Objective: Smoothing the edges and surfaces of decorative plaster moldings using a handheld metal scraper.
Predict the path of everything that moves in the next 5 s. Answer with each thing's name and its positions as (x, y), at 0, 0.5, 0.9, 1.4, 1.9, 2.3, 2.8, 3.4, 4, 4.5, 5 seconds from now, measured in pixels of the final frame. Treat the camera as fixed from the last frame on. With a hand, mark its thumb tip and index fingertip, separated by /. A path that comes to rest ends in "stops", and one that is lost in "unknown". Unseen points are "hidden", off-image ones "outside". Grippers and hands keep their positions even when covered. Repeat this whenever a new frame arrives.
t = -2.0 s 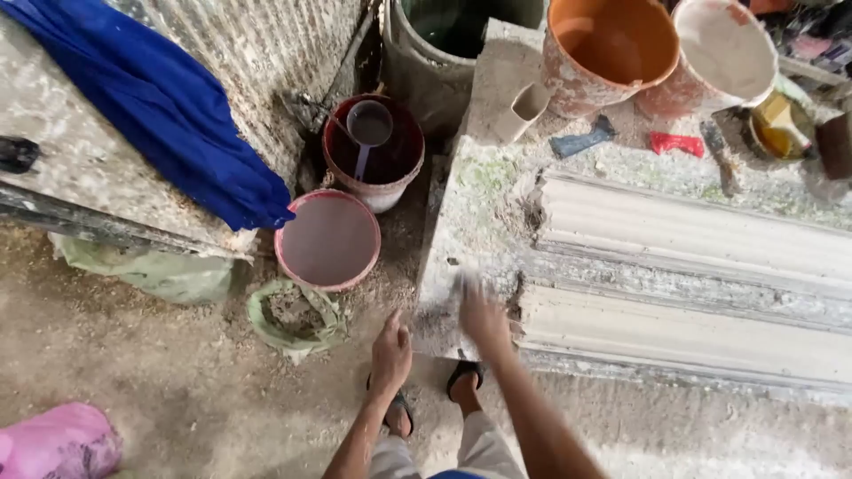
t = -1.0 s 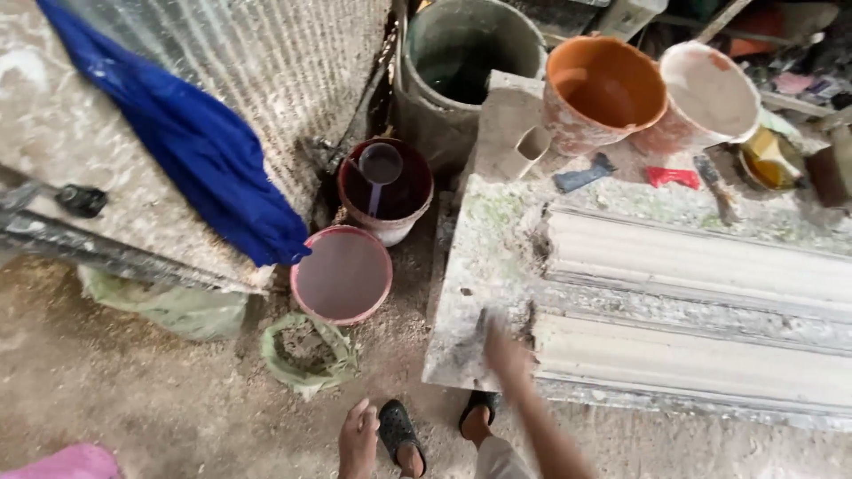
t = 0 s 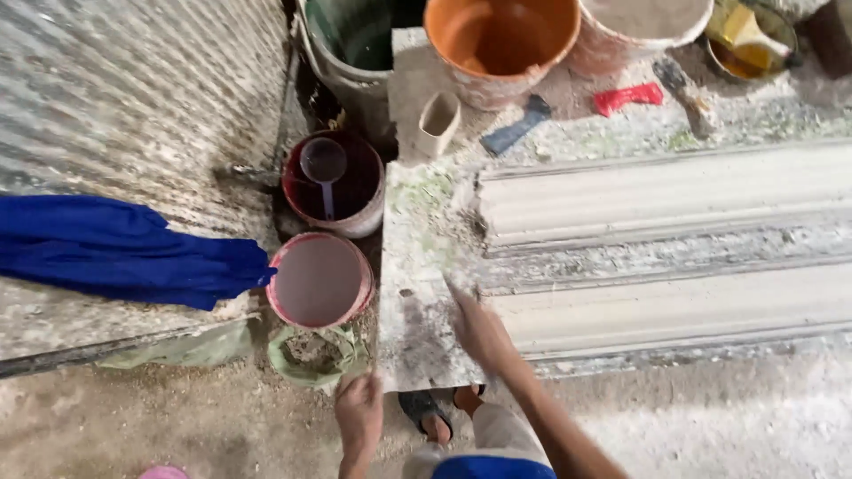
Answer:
dark-handled metal scraper knife: (459, 298) (488, 387) (481, 376) (479, 376) (482, 353) (485, 347) (483, 356) (483, 349) (482, 355) (483, 347) (487, 340)
left hand: (378, 375)/(378, 376) (473, 355)/(465, 353) (500, 335)/(488, 329) (497, 333)/(486, 335) (497, 344)/(489, 328) (504, 342)/(498, 332) (462, 384)/(476, 353) (464, 356)/(475, 354) (480, 371)/(487, 337) (476, 341)/(476, 343) (480, 340)/(486, 339)
right hand: (458, 315)/(450, 277) (490, 394)/(490, 401) (481, 367)/(484, 387) (481, 373)/(484, 385) (481, 365)/(488, 371) (487, 344)/(487, 356) (479, 359)/(484, 367) (483, 355)/(477, 364) (478, 355)/(485, 360) (475, 368)/(485, 367) (473, 343)/(477, 353)

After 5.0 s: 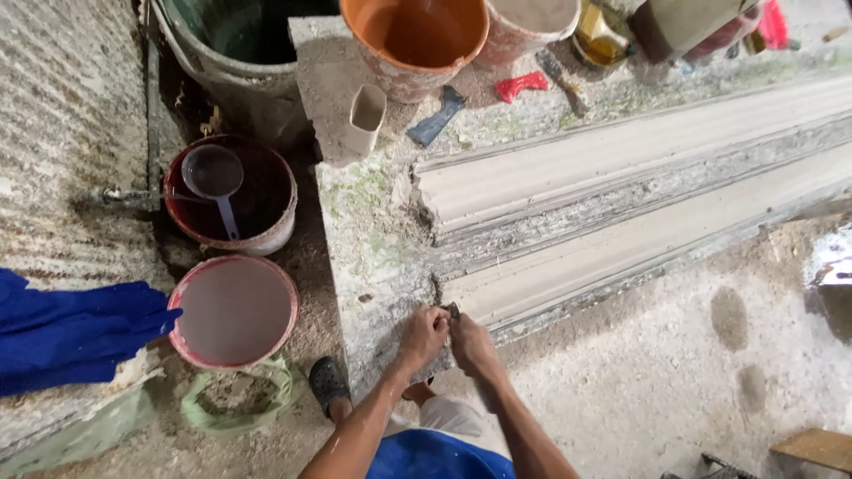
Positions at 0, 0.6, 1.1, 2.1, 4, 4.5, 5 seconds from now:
dark-handled metal scraper knife: (455, 318) (465, 364) (464, 356) (498, 332) (431, 329) (457, 341) (480, 352)
left hand: (444, 321)/(447, 319) (447, 341)/(451, 341) (436, 297)/(438, 284) (438, 333)/(428, 310) (420, 272)/(430, 255) (448, 255)/(425, 227) (306, 378)/(303, 375)
right hand: (445, 324)/(448, 333) (449, 321)/(452, 336) (449, 317)/(455, 325) (473, 284)/(479, 294) (429, 332)/(425, 307) unknown

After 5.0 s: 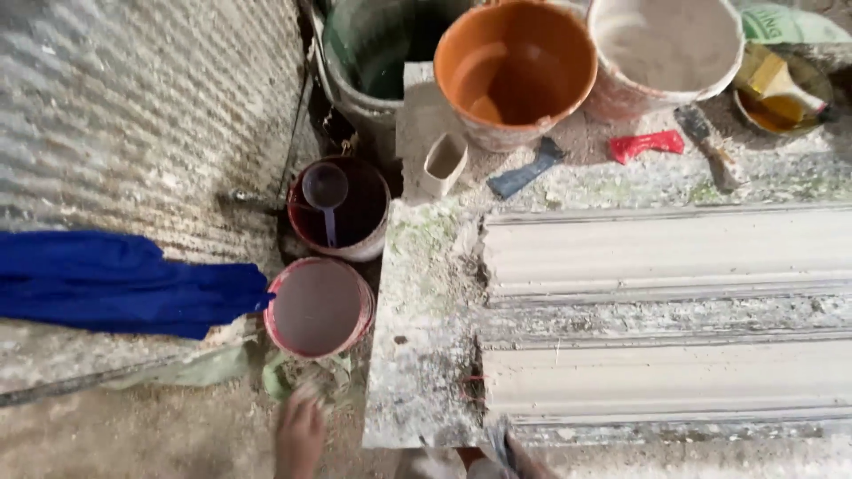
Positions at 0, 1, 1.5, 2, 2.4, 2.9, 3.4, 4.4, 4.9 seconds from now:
dark-handled metal scraper knife: (507, 446) (456, 354) (491, 405) (529, 460) (549, 447) (549, 429) (560, 416) (518, 394) (575, 350)
left hand: (328, 400)/(328, 394) (266, 226)/(251, 216) unknown
right hand: (500, 458)/(504, 416) (430, 342)/(441, 316) unknown

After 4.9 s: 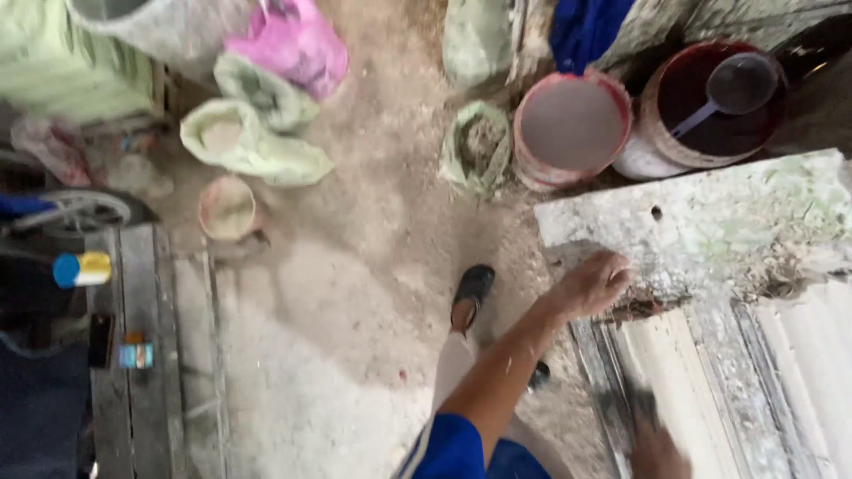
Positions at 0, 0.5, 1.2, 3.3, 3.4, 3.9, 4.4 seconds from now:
dark-handled metal scraper knife: (639, 412) (627, 441) (589, 349) outside stops
putty knife with plaster-crusted wooden handle: (845, 472) (845, 472) (845, 472) outside outside outside (595, 394)
left hand: (629, 274)/(615, 290) (624, 269)/(622, 266) (614, 275)/(615, 267) (760, 397)/(750, 357) (766, 400)/(771, 364) (730, 409)/(750, 379) (690, 376)/(734, 384)
right hand: (627, 453)/(640, 397) outside/(627, 445) (601, 376)/(598, 376) outside outside outside (659, 429)/(648, 429)

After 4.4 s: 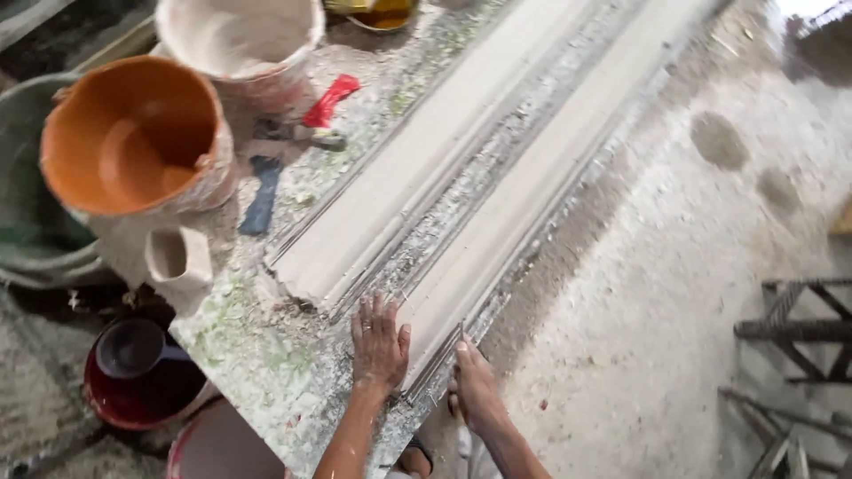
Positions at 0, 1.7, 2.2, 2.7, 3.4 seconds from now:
putty knife with plaster-crusted wooden handle: (462, 366) (500, 284) (474, 315) (449, 350) (463, 350)
left hand: (406, 328)/(393, 299) (416, 329)/(410, 300) stops
right hand: (460, 349)/(462, 335) (513, 279)/(506, 270) (490, 315)/(495, 309) (461, 336)/(491, 326) (495, 314)/(475, 323)

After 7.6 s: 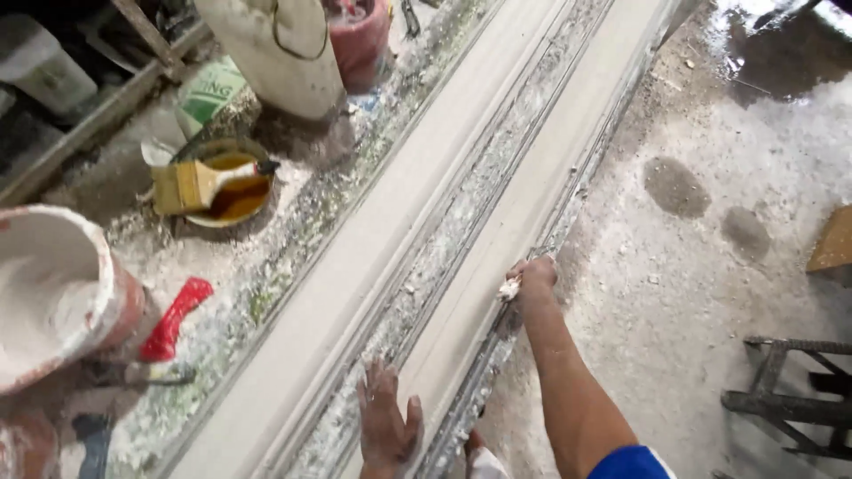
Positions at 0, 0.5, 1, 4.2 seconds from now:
putty knife with plaster-crusted wooden handle: (519, 278) (553, 236) (519, 294) (540, 262)
left hand: (410, 392)/(391, 362) (413, 383)/(391, 354) (472, 290)/(458, 269) (478, 278)/(463, 253)
right hand: (544, 262)/(525, 268) (558, 234)/(570, 220) (527, 257)/(517, 263) (542, 221)/(541, 217)

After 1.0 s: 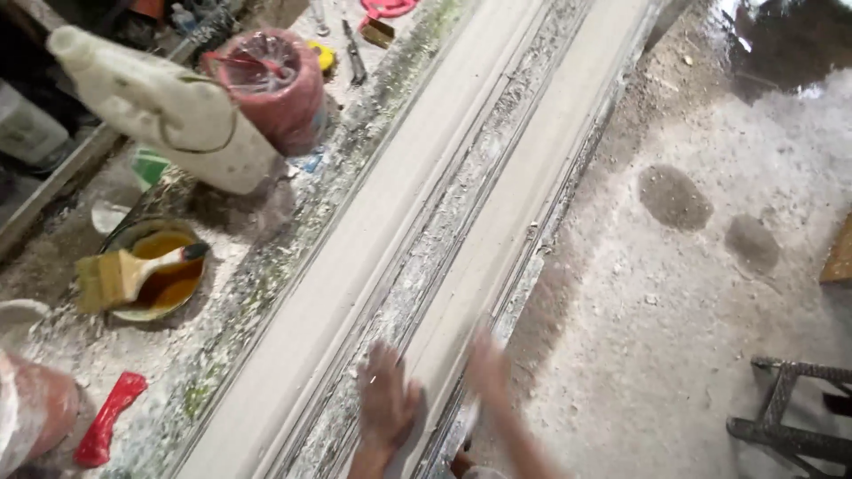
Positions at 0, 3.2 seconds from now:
putty knife with plaster-crusted wooden handle: (471, 377) (501, 327)
left hand: (414, 384)/(399, 360) (425, 363)/(408, 335)
right hand: (477, 337)/(471, 338) (500, 282)/(502, 273)

